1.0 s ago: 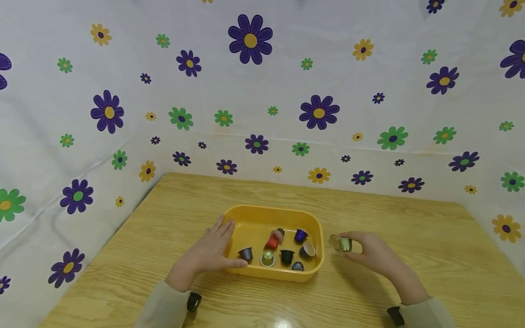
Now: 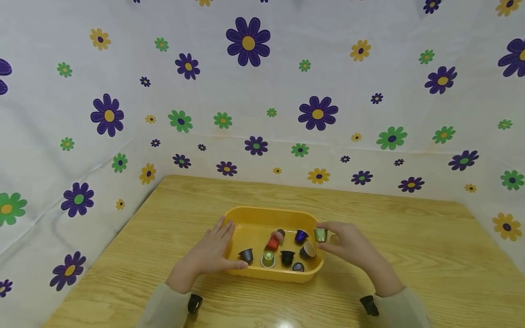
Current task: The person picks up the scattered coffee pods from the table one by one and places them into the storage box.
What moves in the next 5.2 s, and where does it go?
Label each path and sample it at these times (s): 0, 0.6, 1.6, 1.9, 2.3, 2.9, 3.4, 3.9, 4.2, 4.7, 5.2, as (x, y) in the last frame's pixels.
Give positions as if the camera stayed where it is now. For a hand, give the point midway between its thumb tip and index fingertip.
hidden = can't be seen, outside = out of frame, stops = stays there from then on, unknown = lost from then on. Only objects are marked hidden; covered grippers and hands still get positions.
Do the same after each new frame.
light green metallic coffee pod: (321, 235) (281, 232) (257, 231) (258, 231) (257, 232) (261, 236) stops
right hand: (304, 231) (268, 229) (245, 227) (245, 228) (244, 229) (246, 229) (253, 230) (270, 230) (284, 228) (305, 227) (314, 224)

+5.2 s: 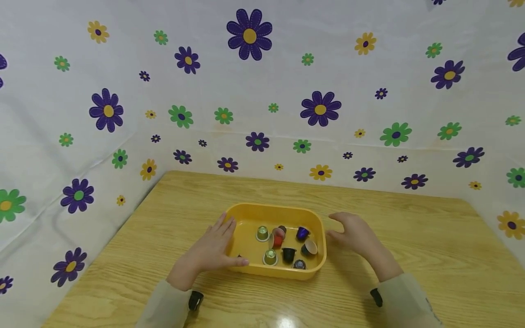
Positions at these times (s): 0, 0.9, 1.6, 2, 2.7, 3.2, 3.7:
gold coffee pod with silver lid: hidden (337, 237) (340, 231) (339, 229) (326, 225) (283, 227) hidden
right hand: (316, 221) (324, 237) (324, 230) (323, 227) (310, 223) (272, 227) unknown

